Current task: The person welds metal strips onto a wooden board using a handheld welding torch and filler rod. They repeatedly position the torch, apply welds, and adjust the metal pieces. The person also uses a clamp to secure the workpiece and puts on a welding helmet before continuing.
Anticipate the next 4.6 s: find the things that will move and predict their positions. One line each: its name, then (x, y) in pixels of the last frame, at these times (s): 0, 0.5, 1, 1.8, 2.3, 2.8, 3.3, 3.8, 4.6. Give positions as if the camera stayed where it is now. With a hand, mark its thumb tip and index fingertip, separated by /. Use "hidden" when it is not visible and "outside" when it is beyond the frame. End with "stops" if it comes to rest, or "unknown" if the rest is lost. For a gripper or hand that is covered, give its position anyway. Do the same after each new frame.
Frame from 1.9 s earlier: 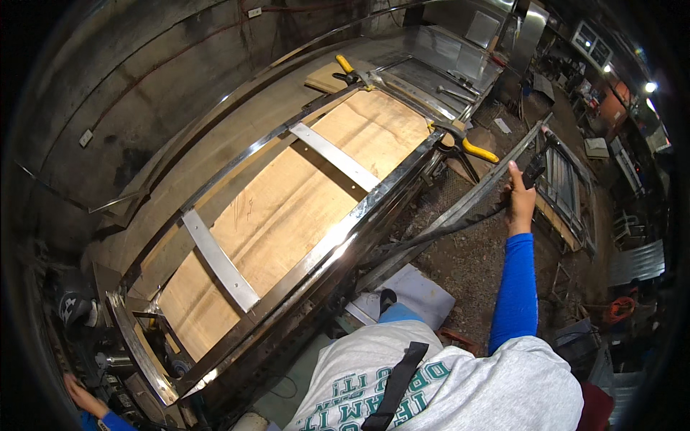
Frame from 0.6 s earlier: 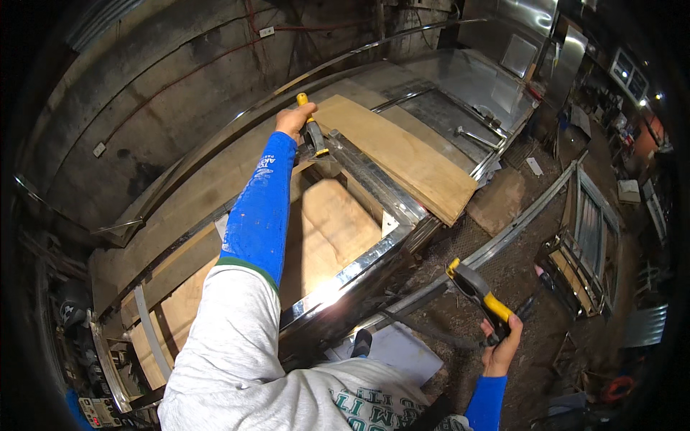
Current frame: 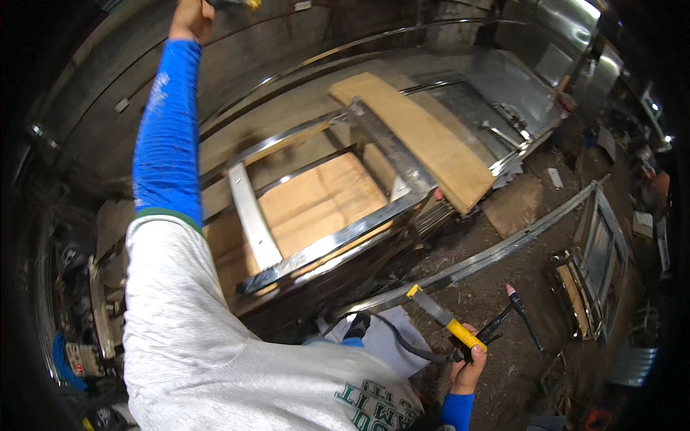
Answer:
black TIG welding torch: (497, 320) (425, 328) (246, 374) (242, 320) hidden (154, 219) (164, 225) (174, 210) (169, 204)
yellow and black spring clamp: (447, 321) (330, 361) (207, 388) (122, 325) hidden hidden hidden hidden hidden
yellow and black spring clamp: (230, 3) (205, 354) (221, 402) (130, 327) hidden hidden hidden hidden hidden
left hand: outside (234, 388)/(217, 320) (224, 400)/(204, 378) (118, 322)/(119, 323) (97, 297)/(95, 297) (35, 264)/(43, 242) (71, 236)/(93, 210) (71, 241)/(93, 214) (68, 248)/(84, 219)
right hand: (478, 347)/(471, 330) (429, 376)/(392, 340) (250, 394)/(245, 389) (234, 342)/(231, 272) unknown

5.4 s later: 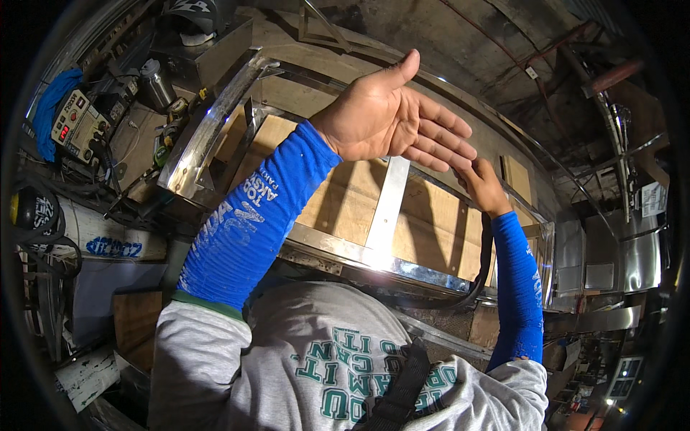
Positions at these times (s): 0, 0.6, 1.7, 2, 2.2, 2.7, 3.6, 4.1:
black TIG welding torch: (450, 142) (449, 142) (452, 146) (449, 144) (449, 143) (465, 154) (542, 319) outside
left hand: (408, 44)/(468, 132) (347, 9)/(445, 56) (375, 20)/(459, 83) (354, 11)/(446, 57) (356, 11)/(446, 57) (378, 20)/(449, 72) (164, 130)/(160, 132) (154, 129)/(151, 129)
right hand: (456, 157)/(459, 177) (460, 146)/(460, 168) (460, 150)/(454, 161) (457, 149)/(456, 167) (459, 147)/(459, 168) (466, 177)/(477, 159) (544, 322)/(552, 310) outside

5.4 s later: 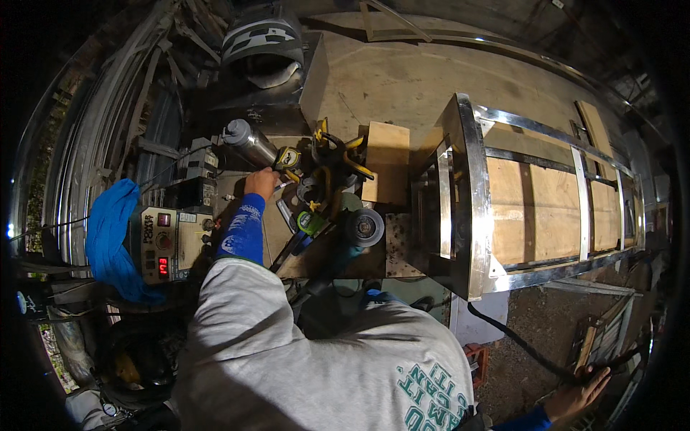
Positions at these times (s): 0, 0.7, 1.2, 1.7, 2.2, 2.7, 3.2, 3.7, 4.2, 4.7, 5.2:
black TIG welding torch: (609, 366) (607, 351) (599, 362) (602, 342) (608, 339) (609, 331) (622, 320) (626, 309) (619, 275) (606, 188) (599, 182)
thin metal filler rod: hidden hidden hidden hidden (248, 198) (228, 197) (336, 71) hidden (558, 130) (489, 153) (498, 163)
left hand: (277, 177)/(275, 176) (276, 178)/(271, 180) (269, 187)/(269, 179) (249, 185)/(250, 180) (235, 190)/(229, 182) (225, 178)/(220, 178) (312, 113)/(328, 80) outside (539, 106)/(545, 125) (541, 152)/(531, 149) (533, 166)/(524, 156)
right hand: (588, 373)/(604, 367) (585, 364)/(586, 357) (582, 374)/(583, 365) (587, 356)/(587, 348) (585, 354)/(588, 346) (588, 351)/(590, 343) (602, 339)/(613, 324) (610, 335)/(626, 319) (618, 295)/(620, 274) (598, 185)/(607, 197) (584, 180)/(602, 192)

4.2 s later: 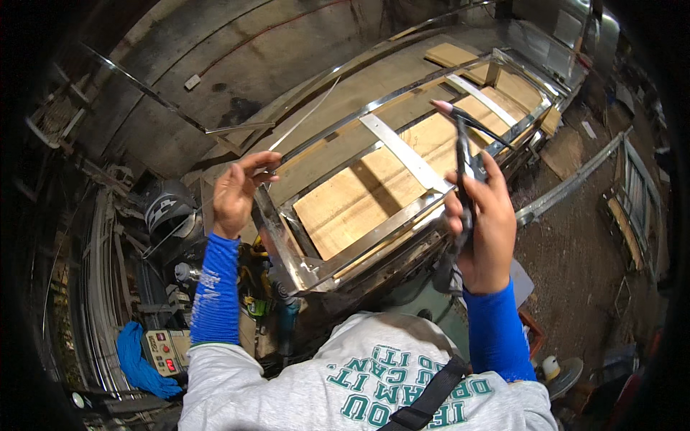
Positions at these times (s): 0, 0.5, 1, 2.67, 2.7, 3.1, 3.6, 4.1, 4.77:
black TIG welding torch: (465, 156) (407, 110) (394, 115) (381, 127) stops
thin metal filler rod: (274, 148) (268, 198) (276, 198) (277, 211) stops
left hand: (232, 163)/(268, 154) (288, 167)/(300, 164) (289, 180)/(297, 175) (295, 199)/(299, 182) stops
right hand: (469, 174)/(481, 151) (391, 118)/(422, 112) (379, 130)/(407, 116) (372, 140)/(395, 123) stops

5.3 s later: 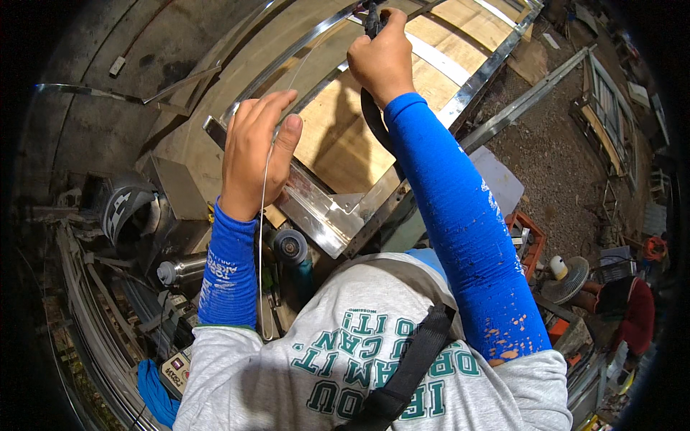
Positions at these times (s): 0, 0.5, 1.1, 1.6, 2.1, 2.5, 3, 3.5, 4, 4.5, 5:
thin metal filler rod: (271, 148) (269, 149) (269, 147) (269, 148) (271, 150) (270, 148) (271, 148) (270, 147) (269, 148) (222, 154) (216, 58)
left hand: (302, 118)/(290, 94) (300, 116)/(290, 94) (301, 116)/(290, 93) (299, 116)/(290, 94) (300, 115)/(292, 92) (302, 115)/(292, 94) (302, 116)/(292, 95) (302, 116)/(292, 94) (301, 116)/(289, 94) (226, 105)/(262, 80) outside

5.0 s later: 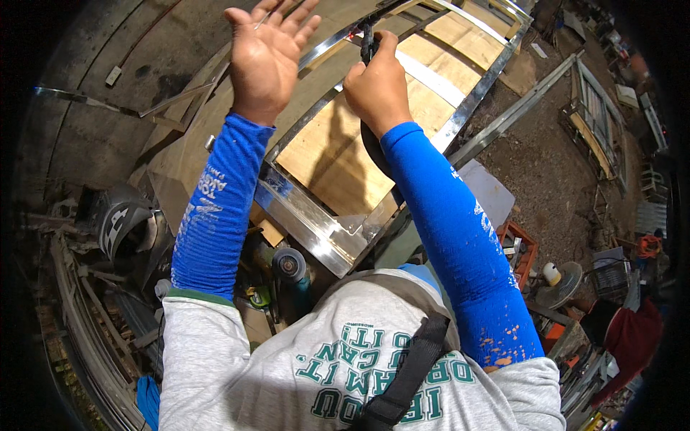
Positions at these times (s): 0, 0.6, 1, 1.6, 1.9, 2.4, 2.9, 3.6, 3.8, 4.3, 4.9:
thin metal filler rod: (221, 75) (259, 88) (261, 89) (250, 84) (252, 85) (271, 93) (256, 88) (245, 82) (254, 84) (265, 87) (249, 83)
left hand: (213, 15)/outside (269, 19)/outside (264, 21)/outside (245, 27)/outside (259, 19)/outside (292, 26)/outside (269, 20)/outside (251, 19)/outside (266, 17)/outside (280, 20)/outside (260, 19)/outside

